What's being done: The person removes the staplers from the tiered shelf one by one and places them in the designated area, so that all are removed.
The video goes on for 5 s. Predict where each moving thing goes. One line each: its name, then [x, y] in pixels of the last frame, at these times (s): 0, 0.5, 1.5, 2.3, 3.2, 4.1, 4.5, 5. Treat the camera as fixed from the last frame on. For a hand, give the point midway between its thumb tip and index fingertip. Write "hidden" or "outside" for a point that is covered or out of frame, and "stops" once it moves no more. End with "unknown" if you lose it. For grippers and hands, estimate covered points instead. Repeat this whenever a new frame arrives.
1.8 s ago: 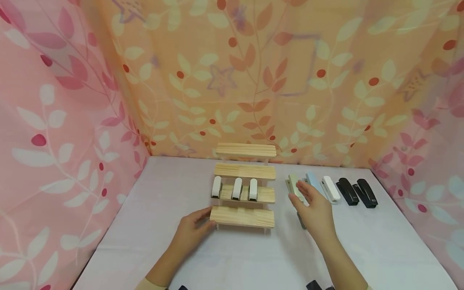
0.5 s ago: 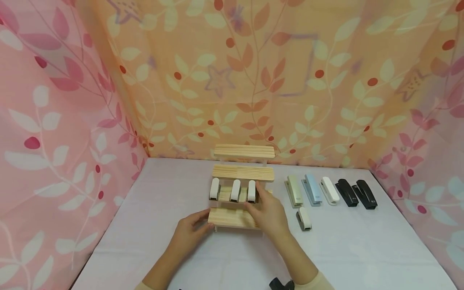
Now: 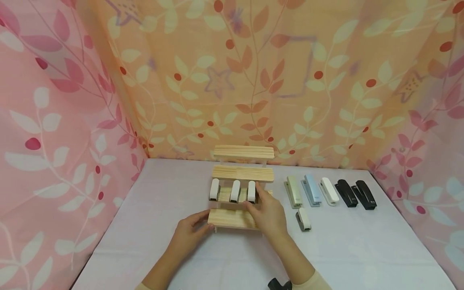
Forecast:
small white stapler: [252, 192] [252, 192] [267, 184] [320, 193] [328, 209] [324, 215] stops
right hand: [249, 193] [251, 193] [269, 187] [324, 197] [330, 211] [325, 216] stops

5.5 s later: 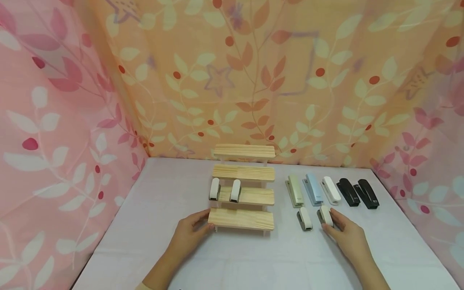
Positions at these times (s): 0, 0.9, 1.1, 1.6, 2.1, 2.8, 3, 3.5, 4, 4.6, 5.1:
small white stapler: [236, 191] [236, 191] [236, 191] [236, 191] [236, 191] [235, 191] [236, 191] [237, 191] [237, 190] [253, 184] [290, 184]
right hand: [327, 217] [296, 182] [280, 177] [249, 183] [238, 191] [233, 193] [233, 194] [234, 193] [236, 192] [254, 188] [294, 189]

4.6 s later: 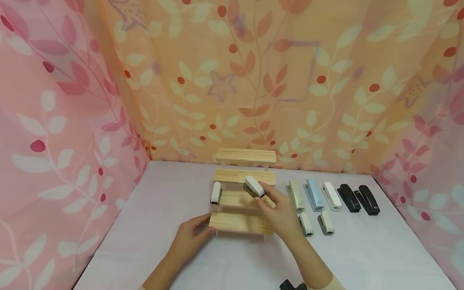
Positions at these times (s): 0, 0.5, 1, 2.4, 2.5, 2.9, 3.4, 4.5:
small white stapler: [254, 188] [291, 188] [321, 192] [345, 213] [345, 214] [344, 217] stops
right hand: [255, 192] [295, 193] [326, 197] [348, 216] [348, 218] [348, 221] [346, 224] [353, 219]

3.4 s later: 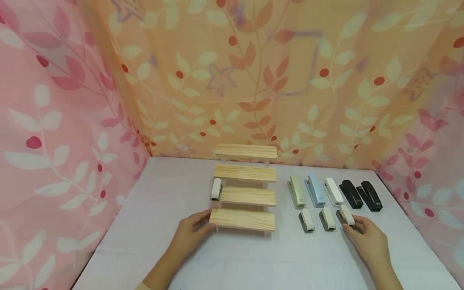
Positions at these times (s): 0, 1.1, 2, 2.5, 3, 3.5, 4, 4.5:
right hand: [348, 221] [355, 216] [279, 184] [241, 183] [221, 189] [215, 193] stops

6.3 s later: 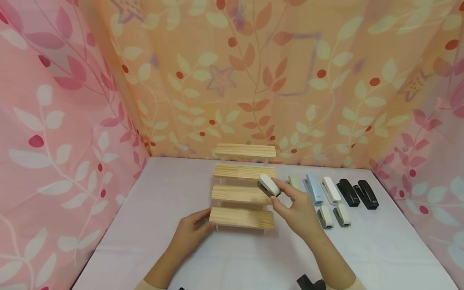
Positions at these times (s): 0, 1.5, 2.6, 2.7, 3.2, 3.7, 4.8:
small white stapler: [268, 186] [353, 203] [364, 213] stops
right hand: [271, 190] [358, 205] [370, 215] stops

